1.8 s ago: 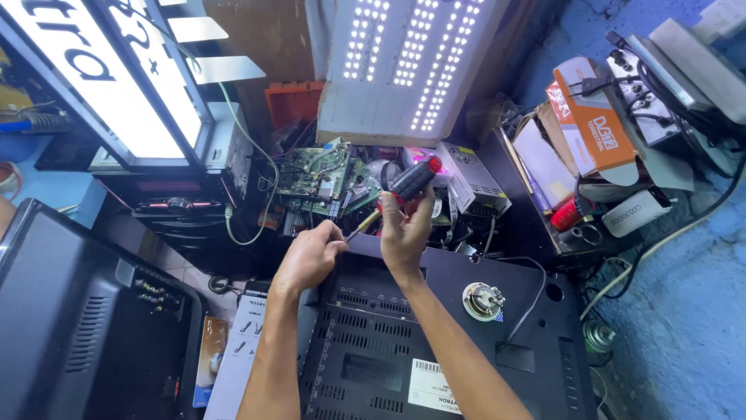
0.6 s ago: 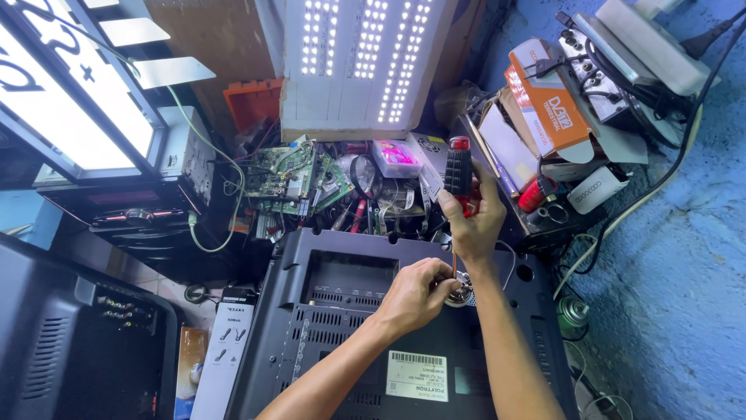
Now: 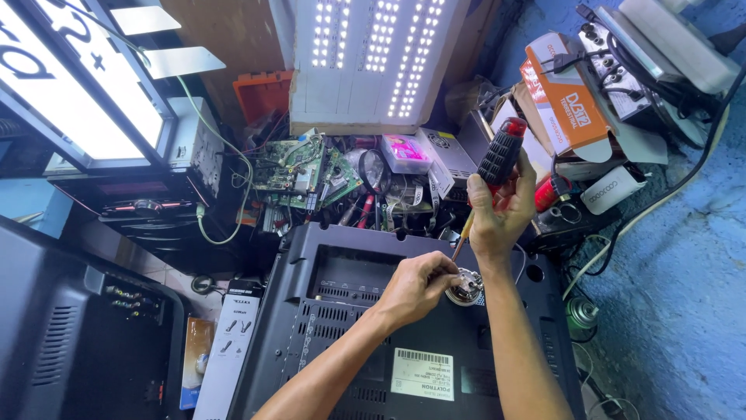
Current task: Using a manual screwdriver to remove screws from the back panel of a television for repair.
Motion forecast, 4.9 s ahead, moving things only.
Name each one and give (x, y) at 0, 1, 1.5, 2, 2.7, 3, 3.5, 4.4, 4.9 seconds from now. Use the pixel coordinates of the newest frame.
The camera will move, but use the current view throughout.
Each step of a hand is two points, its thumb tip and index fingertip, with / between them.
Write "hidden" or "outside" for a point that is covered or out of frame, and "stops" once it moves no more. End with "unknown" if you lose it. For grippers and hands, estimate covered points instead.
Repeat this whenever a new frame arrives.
red and black screwdriver: (487, 184) (351, 207) (290, 217) (276, 221) (266, 234) (264, 231) stops
left hand: (459, 278)/(458, 271) (343, 234)/(333, 168) (299, 234)/(257, 169) (286, 224)/(261, 170) (274, 235)/(217, 192) (280, 223)/(267, 190) (277, 220)/(257, 189) (254, 257)/(255, 249) (268, 266)/(276, 252)
right hand: (475, 176)/(517, 148) (339, 214)/(353, 187) (302, 253)/(299, 251) (292, 253)/(298, 254) (276, 255)/(283, 254) (274, 249)/(280, 243) (270, 246)/(275, 238) (246, 229)/(274, 174) (248, 235)/(267, 189)

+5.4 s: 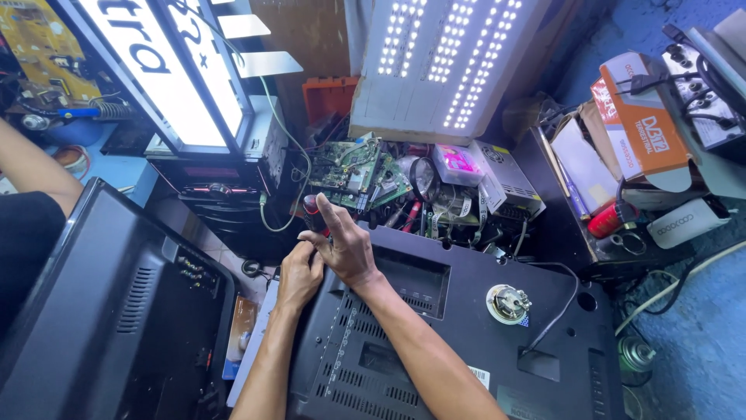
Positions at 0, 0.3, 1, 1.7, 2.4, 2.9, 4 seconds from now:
right hand: (300, 234)/(318, 195) (302, 233)/(320, 194) (299, 232)/(329, 185) (302, 228)/(327, 187) (296, 229)/(321, 192) (303, 218)/(304, 185) (306, 209)/(307, 182)

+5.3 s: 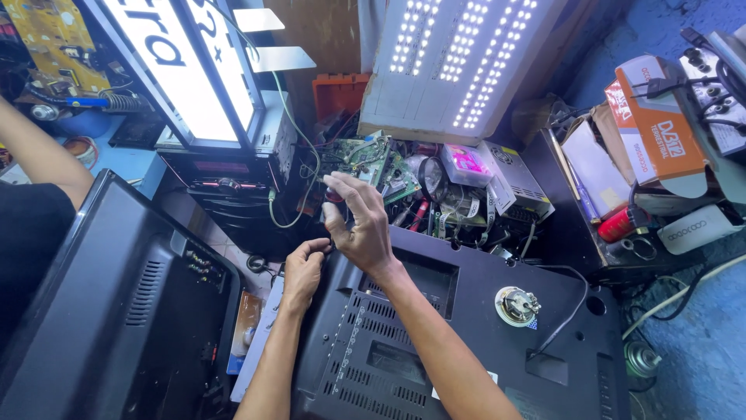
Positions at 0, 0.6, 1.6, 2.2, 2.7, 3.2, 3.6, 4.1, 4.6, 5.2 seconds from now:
left hand: (320, 255)/(328, 240) (327, 235)/(327, 240) (324, 234)/(329, 244) (326, 243)/(329, 243) (324, 251)/(329, 245) stops

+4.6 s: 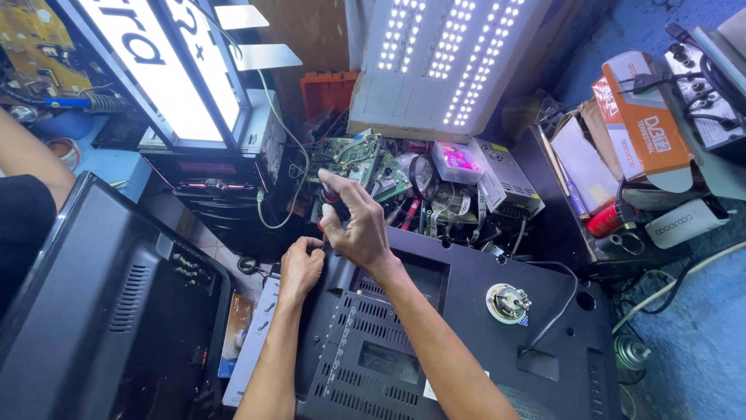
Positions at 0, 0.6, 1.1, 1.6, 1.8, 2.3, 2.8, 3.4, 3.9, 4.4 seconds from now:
red and black screwdriver: (328, 212) (325, 212) (322, 213) (322, 211) (323, 210) (330, 206) (387, 195) (567, 222) (568, 224) (495, 221)
left hand: (316, 251)/(321, 244) (317, 250)/(321, 246) (317, 251)/(321, 246) (317, 252)/(322, 245) (321, 252)/(323, 246) (325, 249)/(328, 243) (360, 241)/(362, 238) (507, 288)/(514, 270) (510, 292)/(523, 275) (488, 263)/(478, 227)
right hand: (323, 204)/(317, 172) (310, 209)/(313, 179) (308, 211)/(309, 179) (307, 207)/(309, 177) (312, 204)/(313, 173) (321, 198)/(324, 168) (388, 176)/(411, 135) (559, 198)/(615, 157) (560, 198)/(604, 157) (482, 218)/(516, 173)

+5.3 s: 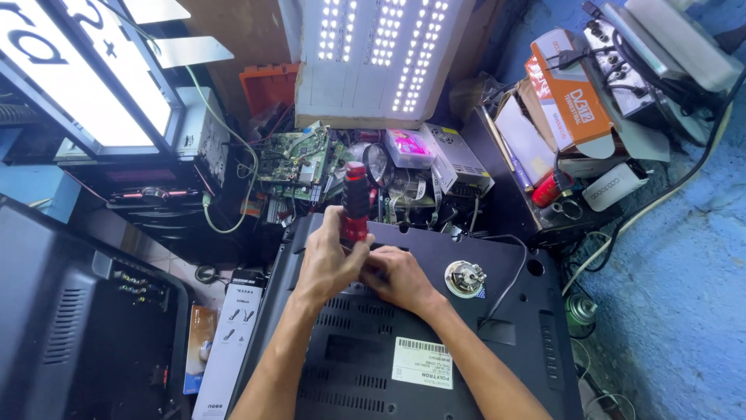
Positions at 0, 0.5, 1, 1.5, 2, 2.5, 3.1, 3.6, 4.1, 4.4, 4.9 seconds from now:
red and black screwdriver: (356, 212) (346, 237) (351, 243) (356, 239) (357, 237) (354, 241) (358, 241) (364, 242) (354, 244) (361, 246) (362, 249)
left hand: (369, 238)/(353, 221) (363, 256)/(347, 243) (362, 257)/(348, 242) (364, 259)/(347, 229) (362, 257)/(355, 225) (368, 262)/(349, 226) (372, 261)/(325, 206) (378, 255)/(363, 193) (364, 253)/(357, 202) (374, 256)/(378, 212) (385, 257)/(377, 215)
right hand: (357, 273)/(361, 271) (361, 283)/(370, 284) (355, 280)/(374, 285) (358, 280)/(376, 284) (354, 282)/(368, 283) (358, 280)/(374, 284) (357, 279)/(375, 282) (354, 279)/(376, 285) (351, 272)/(365, 244) (351, 270)/(366, 249) (347, 268)/(356, 257)

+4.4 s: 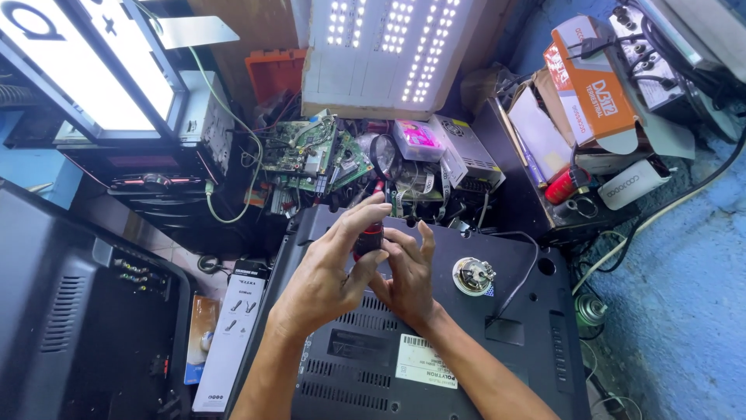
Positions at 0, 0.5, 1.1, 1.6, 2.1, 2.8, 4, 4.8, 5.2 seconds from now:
red and black screwdriver: (368, 240) (369, 244) (366, 246) (355, 247) (366, 235) (357, 250) (353, 244) stops
left hand: (382, 252)/(387, 205) (393, 253)/(386, 209) (395, 251)/(376, 211) (389, 264)/(351, 213) (376, 265)/(367, 244) (385, 260)/(357, 220) (371, 271)/(371, 233) (376, 264)/(372, 267) (381, 264)/(368, 259)
right hand: (356, 265)/(373, 243) (352, 263)/(362, 252) (355, 269)/(367, 271) (358, 269)/(364, 268) (358, 268)/(358, 268) (359, 280)/(364, 277) (351, 287)/(364, 285) (354, 282)/(368, 282) (356, 280)/(369, 281)

